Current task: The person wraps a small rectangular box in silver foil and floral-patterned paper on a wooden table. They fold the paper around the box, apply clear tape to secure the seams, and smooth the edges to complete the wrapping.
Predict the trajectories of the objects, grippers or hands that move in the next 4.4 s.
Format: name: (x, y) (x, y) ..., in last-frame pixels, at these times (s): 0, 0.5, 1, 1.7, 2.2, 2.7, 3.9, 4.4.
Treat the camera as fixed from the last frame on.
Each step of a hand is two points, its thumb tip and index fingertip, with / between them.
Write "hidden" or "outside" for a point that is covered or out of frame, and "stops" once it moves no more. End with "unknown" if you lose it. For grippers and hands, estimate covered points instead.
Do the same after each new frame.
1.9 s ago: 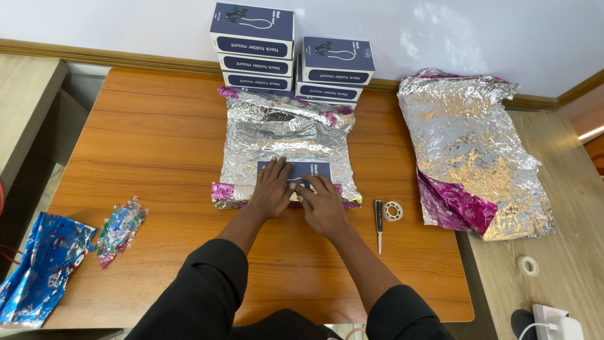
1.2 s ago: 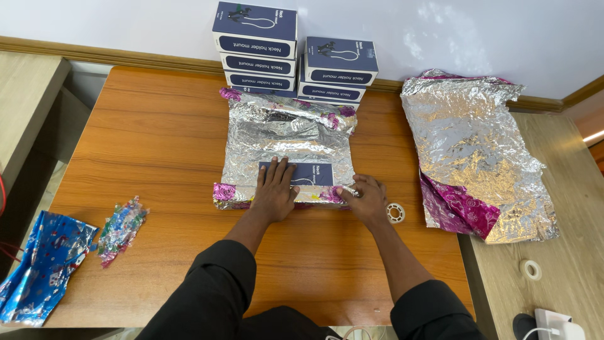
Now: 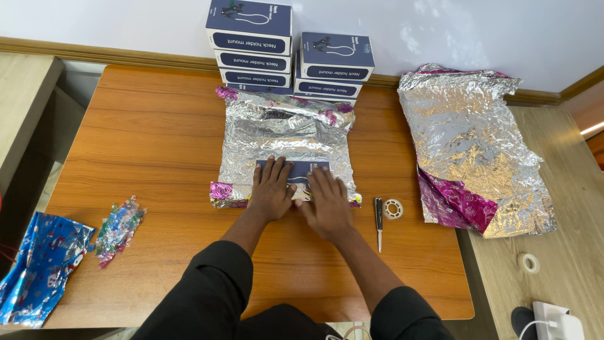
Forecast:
small clear tape roll with white spoked core: (393, 209) (393, 209) (393, 209) (359, 174) (306, 182) (306, 183) (297, 185) (301, 188)
left hand: (294, 185)/(289, 163) (292, 185)/(288, 163) (292, 185)/(287, 162) (292, 186)/(289, 166) (290, 188)/(287, 183) (285, 189)/(285, 185) (297, 197)/(294, 167) (293, 193)/(294, 184)
right hand: (299, 200)/(311, 175) (371, 200)/(395, 190) (378, 215)/(390, 208) (359, 187)/(358, 178) (305, 195)/(308, 185) (305, 195)/(308, 187) (308, 186)/(305, 179) (302, 197)/(306, 187)

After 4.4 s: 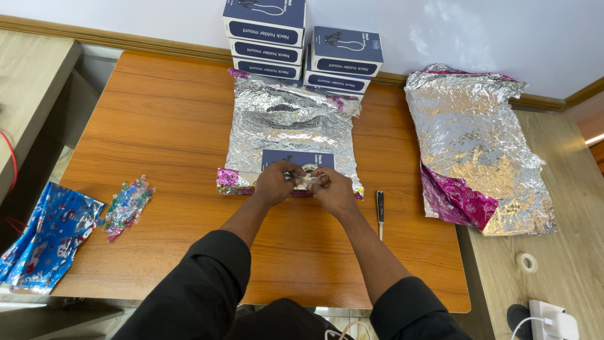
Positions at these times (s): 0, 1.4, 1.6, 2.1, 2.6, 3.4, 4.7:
left hand: (301, 181)/(302, 173) (305, 187)/(300, 176) (306, 187)/(302, 177) (305, 190)/(307, 162) (306, 187)/(304, 165) (304, 193)/(299, 176) (303, 179)/(306, 171)
right hand: (309, 185)/(313, 176) (308, 170)/(308, 165) (308, 171)/(308, 161) (312, 179)/(311, 164) (317, 176)/(317, 173) (306, 176)/(308, 166) (310, 182)/(307, 180)

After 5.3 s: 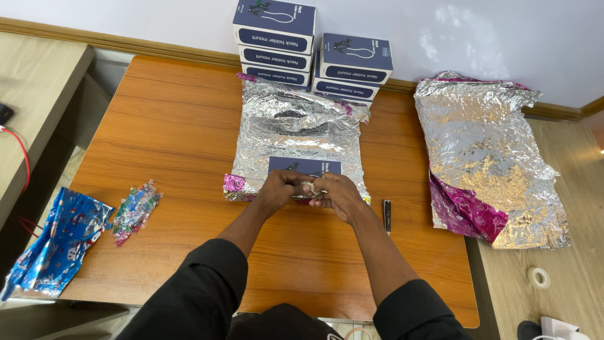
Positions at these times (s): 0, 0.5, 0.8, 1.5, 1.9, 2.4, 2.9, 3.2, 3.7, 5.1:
right hand: (311, 185)/(313, 187) (314, 187)/(314, 187) (311, 186)/(315, 188) (314, 188)/(315, 187) (314, 187)/(316, 189) (314, 187)/(315, 188) (309, 187)/(315, 189) (315, 189)/(313, 187) (315, 184)/(315, 187) (321, 182)/(321, 176)

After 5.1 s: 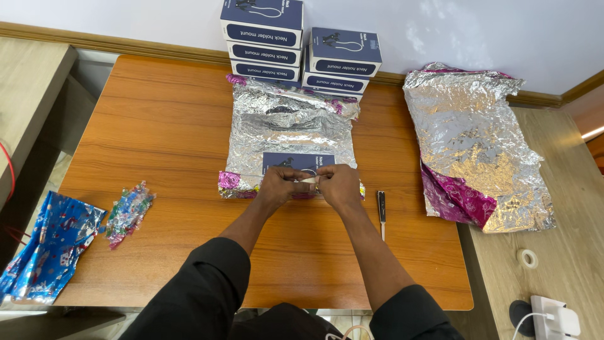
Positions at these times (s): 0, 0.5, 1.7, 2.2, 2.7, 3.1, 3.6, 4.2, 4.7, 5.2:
small clear tape roll with white spoked core: (310, 180) (310, 180) (303, 184) (311, 184) (310, 183) (310, 183) (309, 183) (309, 183) (309, 182) (320, 164)
left hand: (312, 189)/(311, 178) (310, 189)/(310, 178) (308, 192)/(309, 182) (314, 191)/(313, 180) (310, 190)/(309, 180) (310, 190)/(309, 181) (310, 190)/(309, 180) (310, 190)/(310, 179) (308, 185)/(309, 176) (297, 183)/(303, 164)
right hand: (317, 176)/(317, 171) (311, 185)/(319, 177) (310, 185)/(317, 177) (322, 181)/(321, 181) (336, 179)/(332, 178) (321, 183)/(322, 177) (322, 180)/(319, 180) (320, 184)/(320, 181) (320, 188)/(314, 181) (327, 171)/(327, 161)

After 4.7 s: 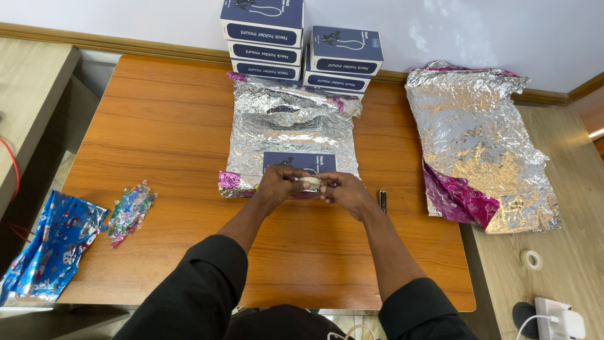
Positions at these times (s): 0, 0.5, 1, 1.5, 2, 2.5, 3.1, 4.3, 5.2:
small clear tape roll with white spoked core: (311, 182) (322, 164) (327, 157) (324, 158) (323, 164) (322, 168) (313, 167) (315, 169) (316, 186)
navy blue neck holder box: (299, 166) (299, 166) (299, 166) (299, 166) (304, 171) (303, 177) (298, 181) (296, 184) (301, 185)
left hand: (309, 185)/(310, 176) (298, 183)/(304, 164) (294, 179)/(300, 174) (293, 179)/(304, 156) (294, 185)/(306, 161) (299, 193)/(306, 164) (296, 203)/(293, 155) (296, 202)/(288, 173) (291, 194)/(299, 169)
right hand: (321, 188)/(315, 181) (329, 171)/(328, 161) (326, 162)/(329, 155) (333, 163)/(331, 152) (331, 169)/(329, 160) (330, 175)/(328, 164) (321, 173)/(321, 162) (324, 174)/(323, 164) (321, 182)/(315, 176)

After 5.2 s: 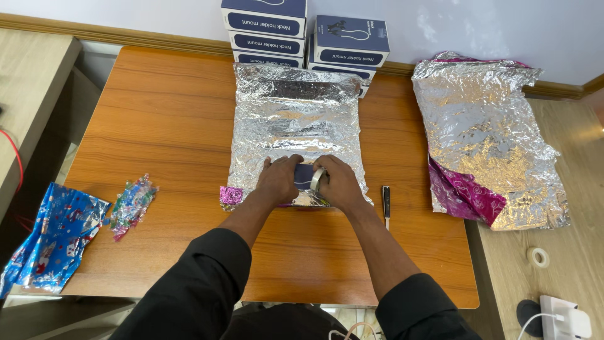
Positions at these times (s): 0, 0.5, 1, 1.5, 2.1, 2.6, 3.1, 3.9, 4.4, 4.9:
small clear tape roll with white spoked core: (318, 179) (315, 179) (309, 180) (308, 179) (305, 181) stops
left hand: (292, 187)/(301, 162) (293, 185)/(301, 162) (296, 185)/(302, 166) (294, 186)/(302, 162) (302, 188)/(301, 163) (305, 190)/(301, 163) (305, 194)/(301, 164) (300, 191)/(302, 164) stops
right hand: (323, 176)/(317, 169) (322, 175)/(313, 166) (314, 174)/(304, 168) (313, 177)/(303, 167) (314, 185)/(301, 164) (304, 191)/(301, 162) (309, 193)/(302, 163) (307, 191)/(301, 167) (315, 196)/(298, 168) (314, 198)/(300, 169)

